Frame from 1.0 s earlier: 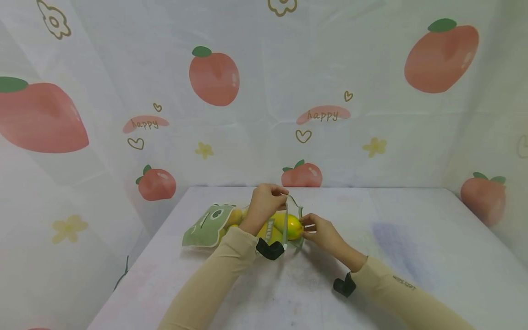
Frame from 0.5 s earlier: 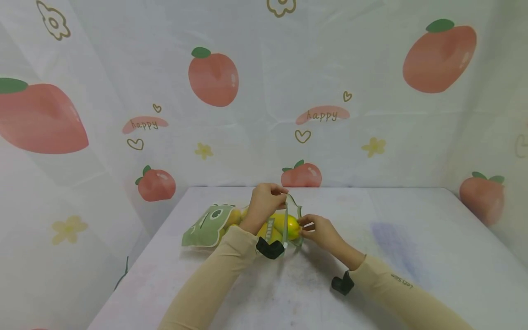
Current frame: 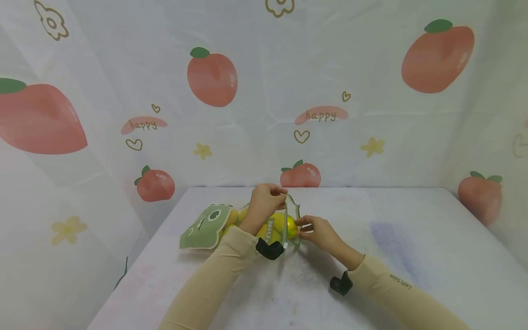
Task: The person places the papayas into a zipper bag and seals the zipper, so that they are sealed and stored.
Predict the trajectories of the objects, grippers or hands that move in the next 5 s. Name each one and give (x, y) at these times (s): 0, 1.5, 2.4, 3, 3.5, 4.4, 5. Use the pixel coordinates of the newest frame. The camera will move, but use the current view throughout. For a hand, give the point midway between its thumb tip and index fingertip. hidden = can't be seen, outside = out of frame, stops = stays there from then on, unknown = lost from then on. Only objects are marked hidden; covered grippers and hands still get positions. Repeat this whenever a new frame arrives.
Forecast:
left hand: (285, 196) (282, 195) (283, 195) (271, 212) (274, 268) (272, 254) (275, 256)
right hand: (295, 230) (297, 242) (281, 251) (282, 251) (283, 252) (281, 252) (282, 248)

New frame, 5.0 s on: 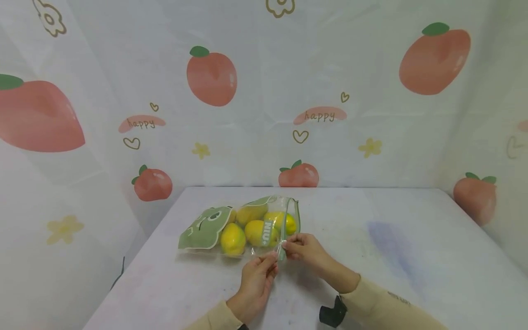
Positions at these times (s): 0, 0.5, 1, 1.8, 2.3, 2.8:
left hand: (274, 255) (276, 266) (280, 271) (283, 274) (286, 288) (233, 236)
right hand: (282, 247) (289, 228) (296, 211) (303, 200) (305, 202) (302, 215)

